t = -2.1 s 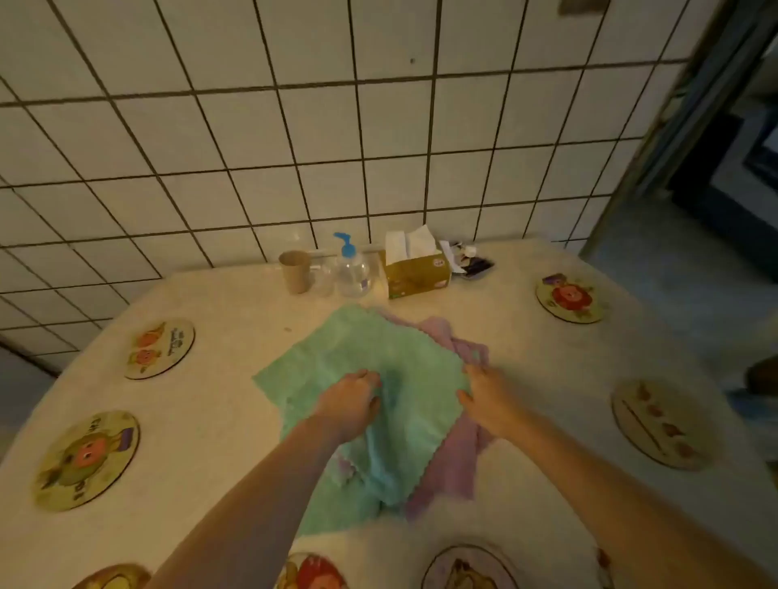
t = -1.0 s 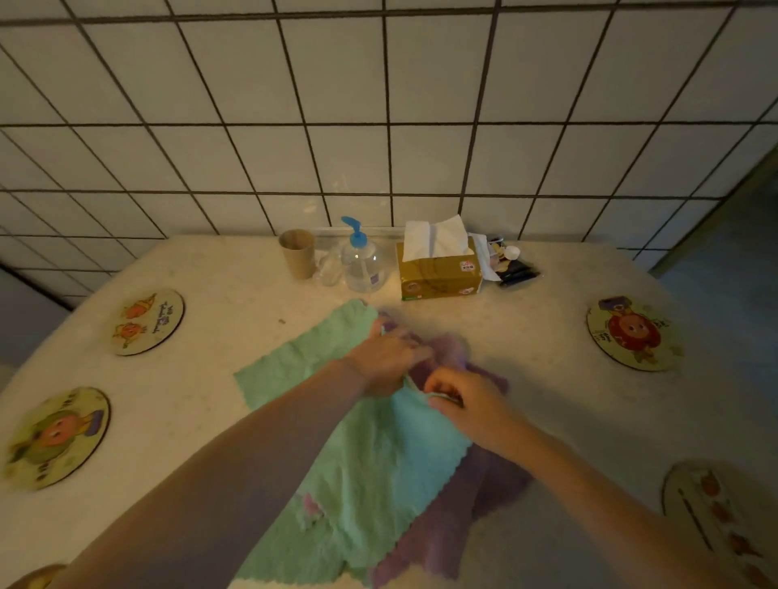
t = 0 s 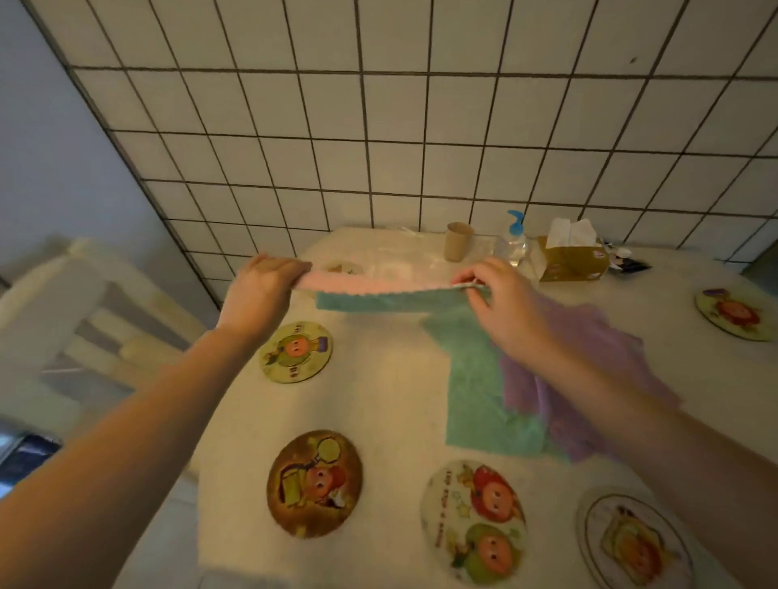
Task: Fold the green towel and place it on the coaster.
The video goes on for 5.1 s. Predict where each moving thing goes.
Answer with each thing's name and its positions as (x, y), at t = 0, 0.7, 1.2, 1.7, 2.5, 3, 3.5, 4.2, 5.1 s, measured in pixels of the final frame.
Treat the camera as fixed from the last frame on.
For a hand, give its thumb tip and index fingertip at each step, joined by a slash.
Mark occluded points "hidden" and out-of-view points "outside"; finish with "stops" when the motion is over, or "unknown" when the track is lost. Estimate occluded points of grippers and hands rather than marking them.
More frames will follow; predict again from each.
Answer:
green towel with pink back: (387, 293) (334, 474) (340, 428) (352, 399) (351, 395) (346, 403) (345, 405) (342, 441) (316, 433)
left hand: (296, 285)/(306, 267) (269, 535)/(292, 503) (276, 441)/(276, 455) (288, 403)/(290, 419) (279, 399)/(278, 407) (344, 488)/(352, 457) (309, 483)/(311, 461) (369, 519)/(377, 497) (302, 464)/(306, 487)
right hand: (469, 290)/(454, 285) (427, 531)/(428, 533) (430, 414)/(430, 408) (421, 384)/(422, 381) (420, 370)/(426, 372) (439, 497)/(399, 457) (435, 471)/(403, 441) (417, 487)/(391, 484) (366, 434)/(367, 443)

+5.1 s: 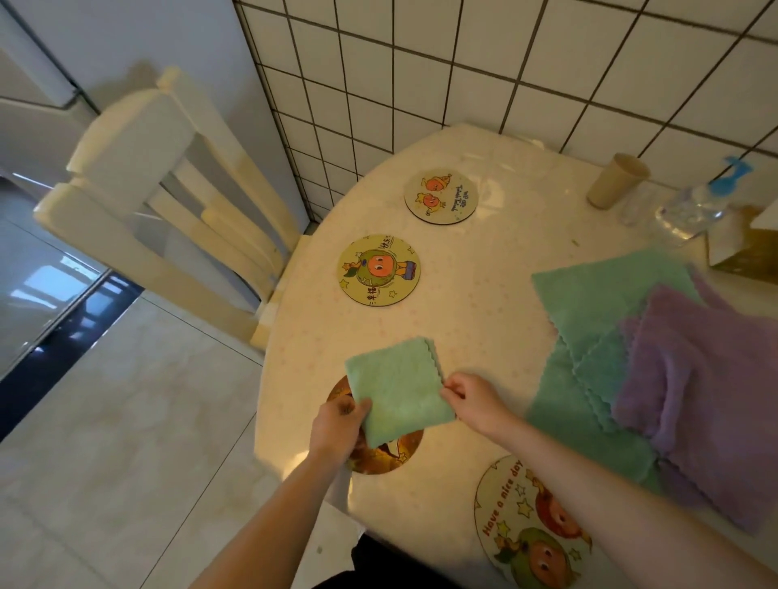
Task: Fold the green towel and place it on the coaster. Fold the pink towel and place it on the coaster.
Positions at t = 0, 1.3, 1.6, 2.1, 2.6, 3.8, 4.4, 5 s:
green towel with pink back: (399, 390) (407, 384) (412, 349) (431, 216) (440, 192) stops
pink towel with grey back: (711, 401) (711, 401) (711, 401) (711, 401) (711, 401) (666, 384) (646, 369) (636, 302)
left hand: (367, 399)/(366, 421) (395, 383)/(393, 370) (394, 346)/(411, 327) (404, 202)/(401, 202) (410, 175)/(406, 167) (589, 381)/(597, 369) (643, 431)/(645, 397) (675, 287)/(675, 282)
right hand: (441, 390)/(440, 400) (436, 382)/(450, 343) (432, 323)/(433, 319) (464, 207)/(462, 212) (468, 197)/(473, 200) (672, 426)/(672, 420) (716, 444)/(727, 452) outside

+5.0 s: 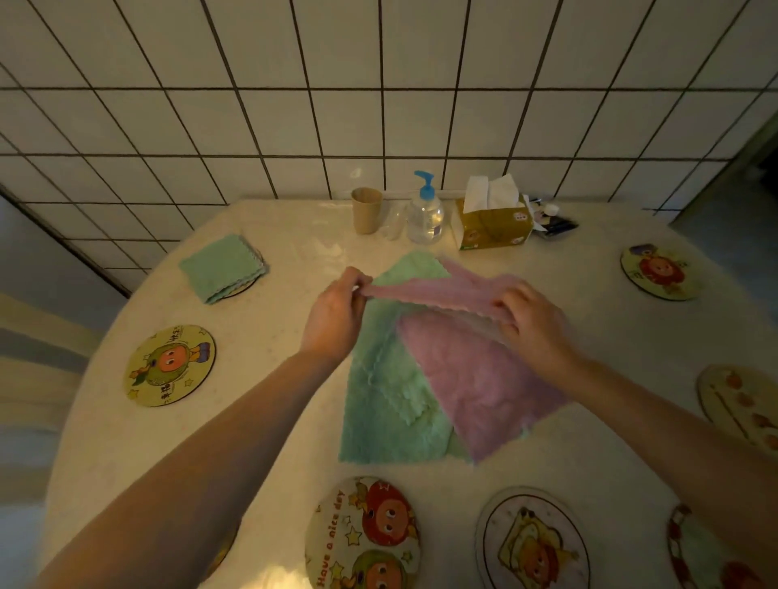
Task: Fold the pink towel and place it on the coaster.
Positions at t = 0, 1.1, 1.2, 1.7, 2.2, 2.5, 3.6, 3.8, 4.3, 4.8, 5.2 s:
pink towel with grey back: (440, 294) (290, 483) (295, 478) (300, 462) (297, 444) (299, 433) (298, 416) (298, 430) (290, 434) stops
left hand: (363, 290)/(364, 285) (92, 437)/(92, 443) (114, 438)/(117, 444) (150, 379)/(140, 391) (175, 488)/(188, 466) (196, 576)/(208, 527) (180, 542)/(195, 509) (142, 567)/(165, 532) (114, 476)/(116, 476) (143, 407)/(143, 418) (147, 403)/(150, 411)
right hand: (501, 327)/(495, 309) (288, 405)/(289, 412) (292, 407)/(289, 415) (308, 352)/(307, 362) (273, 454)/(265, 444) (270, 563)/(272, 530) (312, 533)/(277, 505) (314, 529)/(296, 517) (295, 436)/(292, 428) (310, 372)/(305, 366) (308, 366)/(304, 364)

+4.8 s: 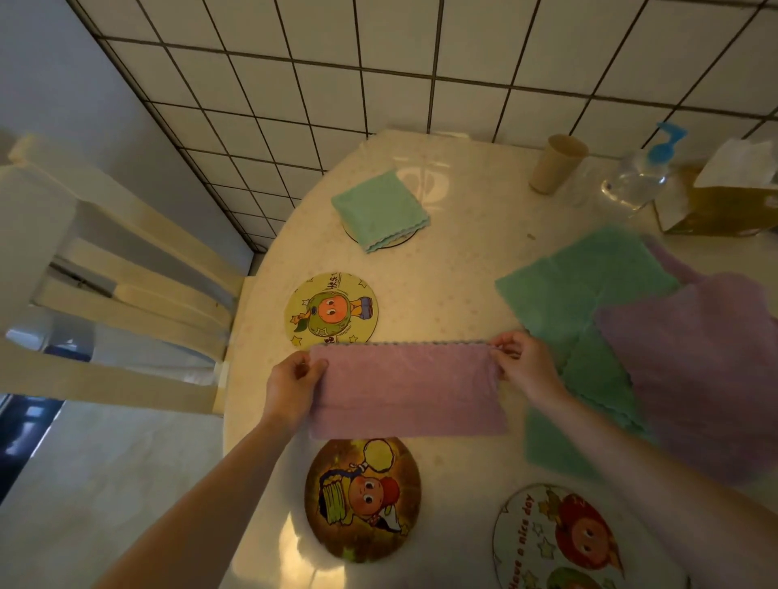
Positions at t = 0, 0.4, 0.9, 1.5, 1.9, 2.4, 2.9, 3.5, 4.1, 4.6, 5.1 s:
pink towel with grey back: (407, 390) (406, 388) (402, 387) (403, 388) (404, 392) (410, 472) (421, 502) (407, 451) (400, 438) stops
left hand: (321, 360)/(322, 373) (321, 355)/(322, 363) (383, 456)/(390, 416) (340, 461)/(347, 429) (342, 460)/(344, 440) (407, 571)/(420, 526) (405, 583)/(412, 526) (371, 447)/(375, 472) (372, 457)/(362, 446) (372, 448)/(348, 404) (370, 469)/(358, 465)
right hand: (492, 353)/(493, 348) (487, 345)/(490, 345) (459, 442)/(439, 412) (513, 475)/(468, 427) (507, 462)/(476, 436) outside/(412, 579) (511, 528)/(446, 504) (446, 450)/(447, 460) (428, 415)/(427, 407) (425, 392)/(427, 369) (426, 397)/(424, 378)

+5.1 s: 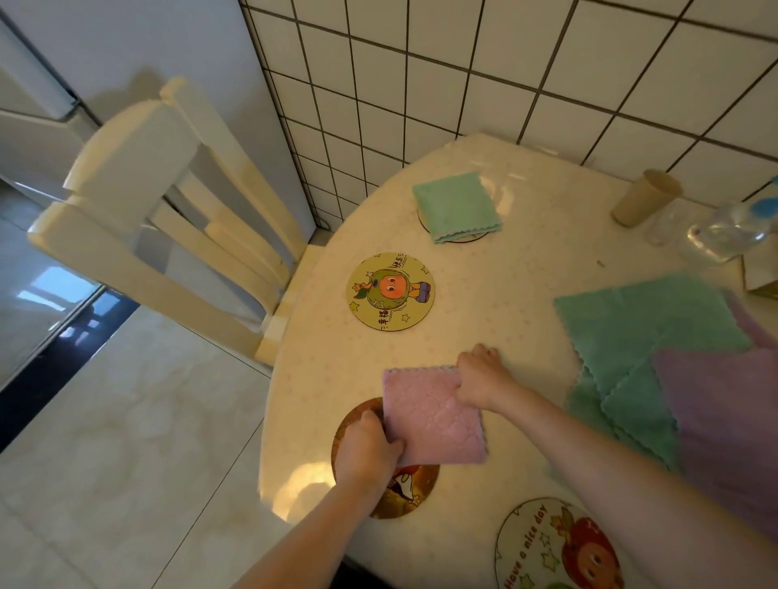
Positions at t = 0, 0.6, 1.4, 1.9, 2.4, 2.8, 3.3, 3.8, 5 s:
pink towel with grey back: (433, 415) (406, 335) (390, 289) stops
pink towel with grey back: (727, 431) (727, 431) (727, 431) (727, 431) (736, 434) (759, 423) (734, 373) (610, 379) (453, 469)
left hand: (398, 436)/(389, 429) (364, 331)/(359, 326) (357, 265)/(353, 256) (462, 351)/(472, 333) (679, 522)/(715, 493) (721, 470)/(752, 437) (716, 351)/(732, 340) (559, 368)/(574, 371) (416, 349)/(403, 362)
right hand: (463, 387)/(464, 371) (448, 335)/(446, 322) (431, 302)/(439, 305) (562, 404)/(558, 394) (713, 579)/(732, 569) outside outside outside (574, 403)/(577, 409)

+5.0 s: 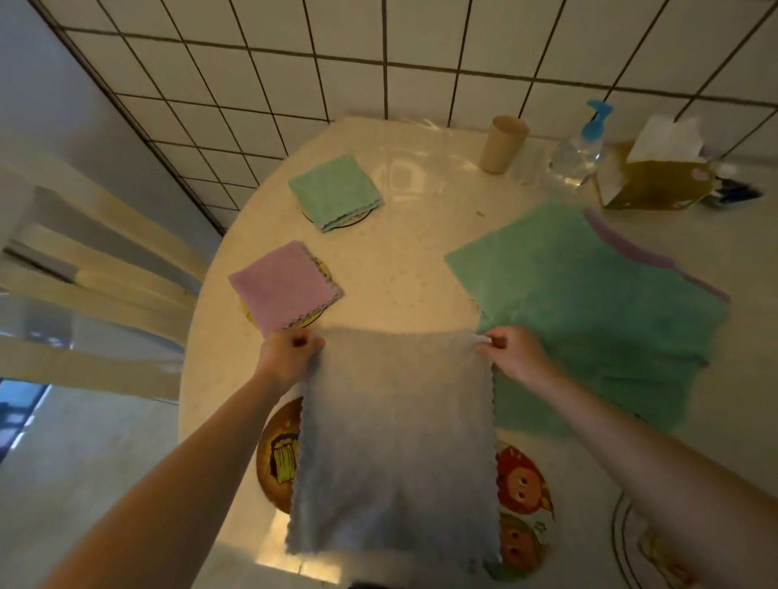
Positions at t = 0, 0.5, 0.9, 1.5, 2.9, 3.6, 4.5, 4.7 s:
pink towel with grey back: (396, 443) (399, 436) (400, 415) (398, 404) (396, 389) (402, 374) (400, 384) (388, 420)
left hand: (319, 340)/(307, 357) (325, 386)/(324, 363) (350, 529)/(353, 506) (342, 560)/(346, 518) (322, 343)/(315, 357) (366, 458)/(370, 419) (415, 477)/(418, 424) (416, 529)/(428, 503)
right hand: (475, 347)/(479, 352) (488, 380)/(484, 364) (466, 544)/(472, 538) (495, 526)/(493, 525) (477, 336)/(484, 340) (493, 484)/(456, 431) (444, 479)/(441, 467) (411, 541)/(413, 528)

